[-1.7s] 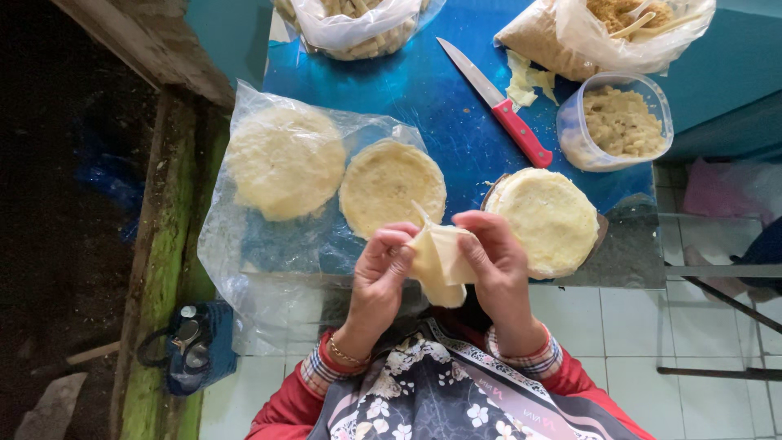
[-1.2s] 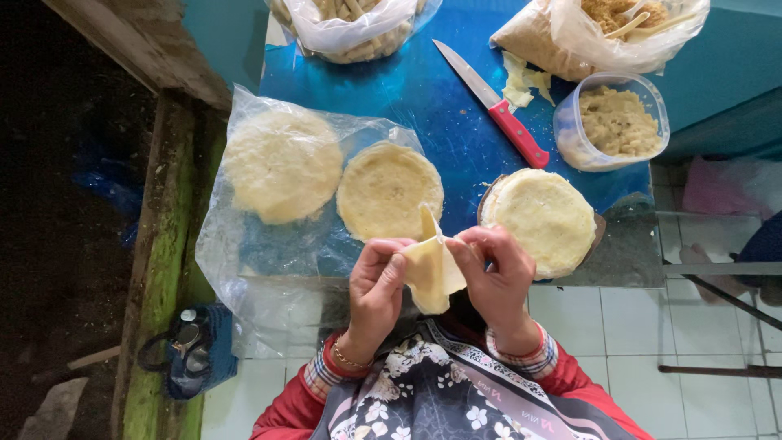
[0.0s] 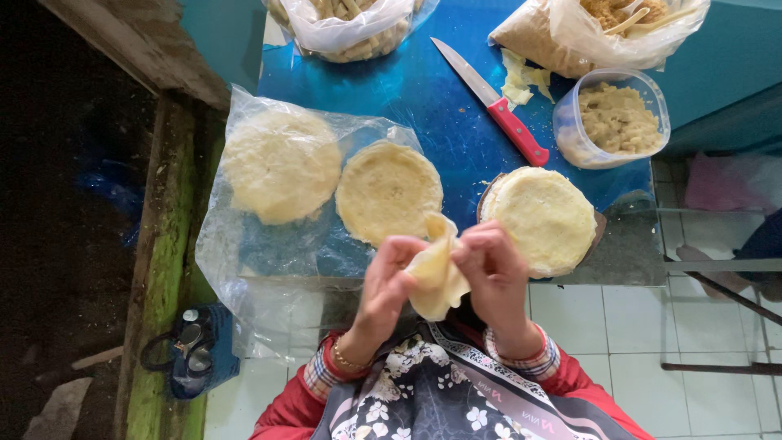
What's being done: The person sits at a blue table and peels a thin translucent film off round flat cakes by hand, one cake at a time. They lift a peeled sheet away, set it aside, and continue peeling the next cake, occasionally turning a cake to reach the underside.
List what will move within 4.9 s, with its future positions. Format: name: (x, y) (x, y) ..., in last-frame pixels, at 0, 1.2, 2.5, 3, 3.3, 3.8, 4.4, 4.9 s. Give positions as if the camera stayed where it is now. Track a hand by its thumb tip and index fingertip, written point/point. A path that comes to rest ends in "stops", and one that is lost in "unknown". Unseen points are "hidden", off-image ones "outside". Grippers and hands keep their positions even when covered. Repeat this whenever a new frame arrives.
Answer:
thin torn pale yellow pastry sheet: (445, 265) (487, 235) (557, 243) (514, 217) (514, 217) (517, 221) (524, 208) (526, 208)
thin round pale yellow pastry sheet: (426, 271) (384, 257) (394, 198) stops
left hand: (413, 270)/(423, 253) (353, 251)/(350, 246) (551, 209)/(549, 198) (499, 180)/(495, 171) (499, 171)/(499, 165) (488, 213)/(485, 173) (467, 219)/(500, 201) (478, 229)/(487, 221)
right hand: (458, 250)/(465, 247) (523, 218)/(538, 218) (588, 217)/(589, 207) (543, 188)/(549, 181) (545, 185)/(551, 178) (546, 196)/(558, 182) (495, 229)/(502, 221) (495, 237)/(497, 236)

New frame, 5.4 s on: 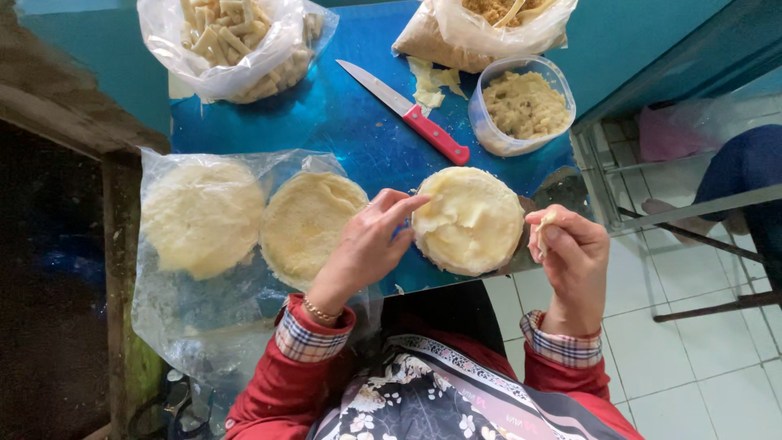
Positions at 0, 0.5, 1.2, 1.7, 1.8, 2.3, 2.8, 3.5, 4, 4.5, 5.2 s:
small pastry scrap: (544, 229) (543, 255) (531, 225) (532, 213) (533, 212) (538, 210) (529, 252) (480, 116) (453, 45) (444, 58) (427, 81)
left hand: (410, 233)/(426, 198) (464, 264)/(458, 253) (471, 260)/(465, 260) (471, 266)/(463, 255) (472, 270)/(465, 256) (480, 269)/(470, 259) (480, 257)/(473, 248) (452, 263)/(451, 253) (312, 231)/(311, 228) (347, 202)/(347, 200) (345, 244)/(342, 238)
right hand: (548, 227)/(535, 221) (547, 238)/(538, 252) (500, 222)/(517, 220) (504, 208)/(518, 208) (506, 207)/(520, 207) (514, 210)/(532, 205) (518, 253)/(523, 244) (524, 197)/(518, 198) (457, 49)/(479, 45) (422, 99)/(439, 93) (380, 255)/(377, 238)

